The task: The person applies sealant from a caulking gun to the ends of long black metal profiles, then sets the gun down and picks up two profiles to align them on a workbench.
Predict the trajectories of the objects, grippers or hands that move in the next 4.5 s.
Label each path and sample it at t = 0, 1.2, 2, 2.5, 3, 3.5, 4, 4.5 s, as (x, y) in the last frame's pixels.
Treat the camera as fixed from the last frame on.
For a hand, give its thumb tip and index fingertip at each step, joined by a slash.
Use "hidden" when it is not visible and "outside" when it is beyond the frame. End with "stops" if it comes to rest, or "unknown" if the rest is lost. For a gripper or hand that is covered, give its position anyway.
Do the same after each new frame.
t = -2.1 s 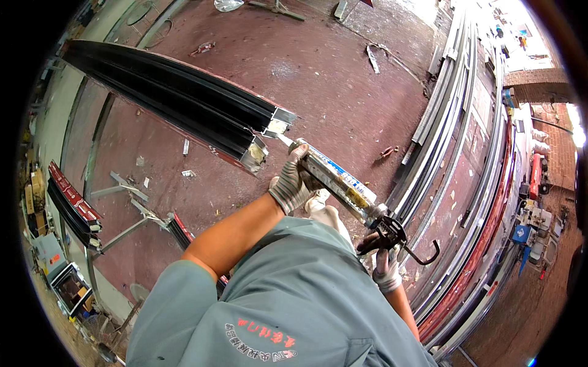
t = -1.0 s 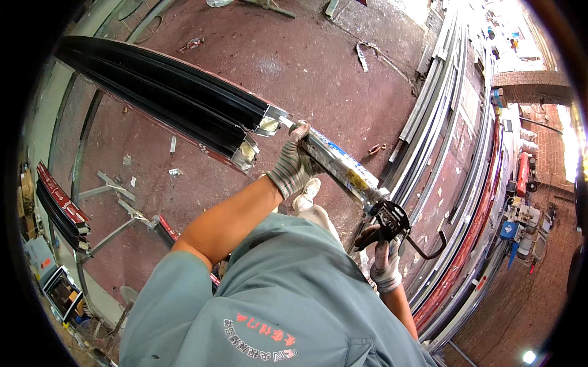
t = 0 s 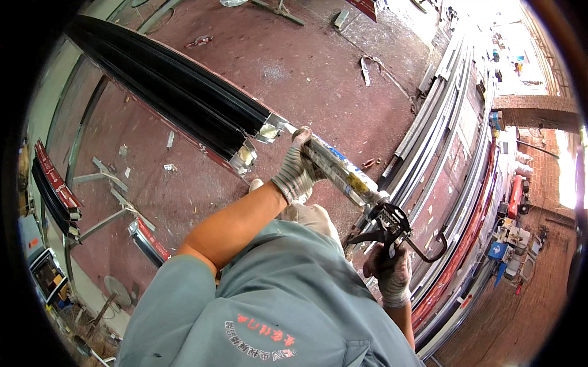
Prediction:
caulking gun with sealant cartridge: (350, 180) (332, 171) (328, 177) (336, 168) (336, 165) (335, 170) (337, 177) (335, 179)
left hand: (305, 128)/(318, 136) (262, 158)/(270, 156) (257, 163)/(271, 158) (269, 145)/(277, 144) (273, 141)/(281, 140) (276, 144)/(284, 142) (279, 152)/(286, 151) (283, 159)/(288, 155)
right hand: (410, 251)/(376, 244) (393, 202)/(369, 192) (392, 210)/(371, 205) (395, 202)/(378, 196) (394, 203)/(375, 195) (388, 213)/(372, 212) (389, 217)/(372, 202) (387, 214)/(375, 209)

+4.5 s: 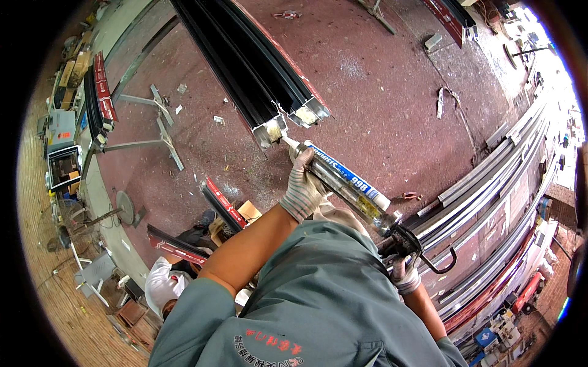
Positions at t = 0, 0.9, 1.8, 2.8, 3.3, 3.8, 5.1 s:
caulking gun with sealant cartridge: (356, 193) (356, 192) (349, 187) (343, 205) (341, 191) (341, 207) (369, 191)
left hand: (311, 149)/(318, 148) (309, 150)/(311, 145) (286, 136)/(304, 138) (288, 163)/(293, 153) (275, 145)/(292, 146) (286, 165)/(291, 159) (337, 123)/(344, 132)
right hand: (394, 256)/(385, 243) (392, 255)/(384, 243) (389, 253)/(384, 242) (385, 264)/(389, 251) (383, 257)/(384, 243) (383, 267)/(384, 250) (380, 275)/(373, 253)

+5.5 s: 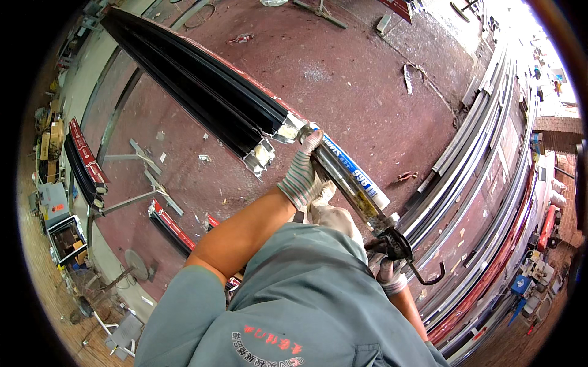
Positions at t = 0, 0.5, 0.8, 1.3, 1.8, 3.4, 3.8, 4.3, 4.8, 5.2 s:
caulking gun with sealant cartridge: (357, 187) (346, 199) (340, 202) (342, 206) (348, 207) (351, 202) (349, 204) (347, 196) (351, 197) (350, 191)
left hand: (316, 130)/(325, 138) (306, 145)/(316, 151) (301, 152)/(311, 156) (308, 155)/(316, 160) (316, 158)/(324, 166) (322, 151)/(326, 156) (321, 153)/(326, 159) (314, 142)/(323, 150) (319, 144)/(327, 152) (315, 131)/(326, 142)
right hand: (385, 260)/(370, 244) (373, 267)/(366, 252) (370, 272)/(365, 254) (369, 272)/(364, 257) (370, 272)/(366, 259) (373, 267)/(364, 254) (372, 268)/(363, 256) (369, 265)/(363, 250) (372, 267)/(364, 250) (371, 263)/(365, 246)

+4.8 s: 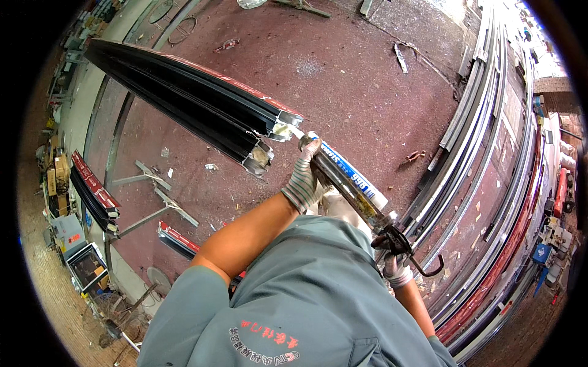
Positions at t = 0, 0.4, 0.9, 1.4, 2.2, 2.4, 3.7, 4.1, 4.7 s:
caulking gun with sealant cartridge: (356, 187) (354, 181) (359, 181) (364, 184) (360, 186) (359, 188) (359, 191) (406, 179) (474, 81)
left hand: (316, 137)/(326, 144) (309, 125)/(322, 135) (320, 129)/(329, 137) (330, 134)/(336, 140) (326, 139)/(333, 145) (325, 141)/(331, 147) (323, 149)/(332, 154) (365, 124)/(371, 135) (436, 30)/(433, 46)
right hand: (386, 256)/(377, 239) (384, 252)/(377, 234) (388, 250)/(379, 237) (388, 251)/(379, 240) (387, 254)/(377, 242) (387, 255)/(378, 242) (391, 252)/(385, 241) (440, 250)/(432, 238) (499, 129)/(482, 115)

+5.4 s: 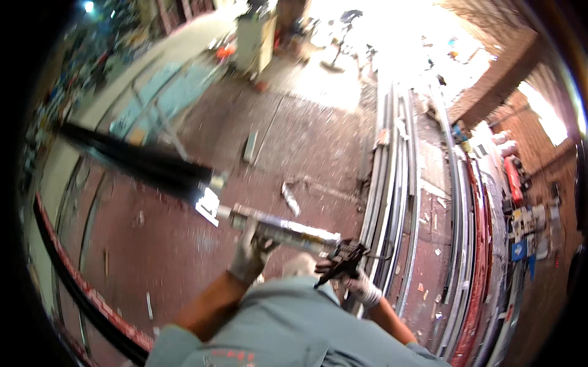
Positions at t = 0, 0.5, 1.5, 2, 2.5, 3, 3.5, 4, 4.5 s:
caulking gun with sealant cartridge: (299, 235) (283, 182) (252, 177) (252, 176) (252, 177) (255, 171) (257, 174) (259, 178) (262, 182)
left hand: (248, 222)/(264, 224) (238, 181)/(252, 184) (215, 194)/(230, 193) (216, 195)/(231, 193) (217, 196)/(231, 195) (221, 185)/(234, 185) (220, 187)/(233, 186) (223, 187)/(230, 188) (225, 193)/(235, 191)
right hand: (342, 280)/(327, 260) (333, 203)/(319, 200) (296, 157)/(298, 178) (295, 155)/(300, 176) (295, 162)/(298, 174) (301, 158)/(299, 175) (304, 165)/(303, 176) (307, 174)/(305, 182) (307, 179)/(306, 187)

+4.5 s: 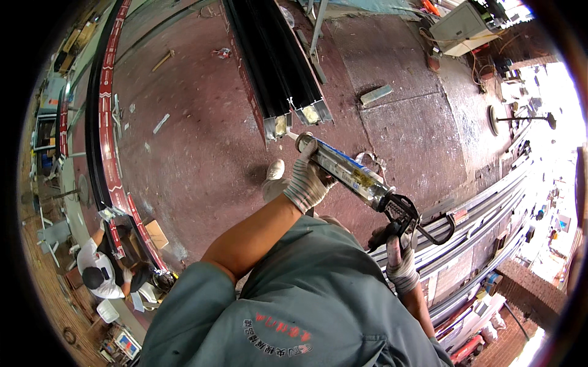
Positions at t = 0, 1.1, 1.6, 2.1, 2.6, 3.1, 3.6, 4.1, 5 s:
caulking gun with sealant cartridge: (356, 179) (321, 203) (318, 204) (320, 206) (334, 197) (335, 197) (335, 198) (343, 206) (335, 187)
left hand: (312, 142)/(324, 147) (322, 154)/(322, 163) (321, 154)/(322, 163) (325, 157)/(324, 166) (339, 143)/(338, 153) (340, 142)/(341, 153) (341, 145)/(340, 157) (344, 152)/(347, 166) (312, 145)/(317, 155)
right hand: (390, 236)/(380, 234) (307, 269)/(316, 262) (302, 268)/(310, 264) (300, 271)/(308, 260) (309, 264)/(318, 259) (311, 263)/(318, 258) (320, 281)/(328, 258) (324, 277)/(346, 260) (368, 252)/(353, 243)

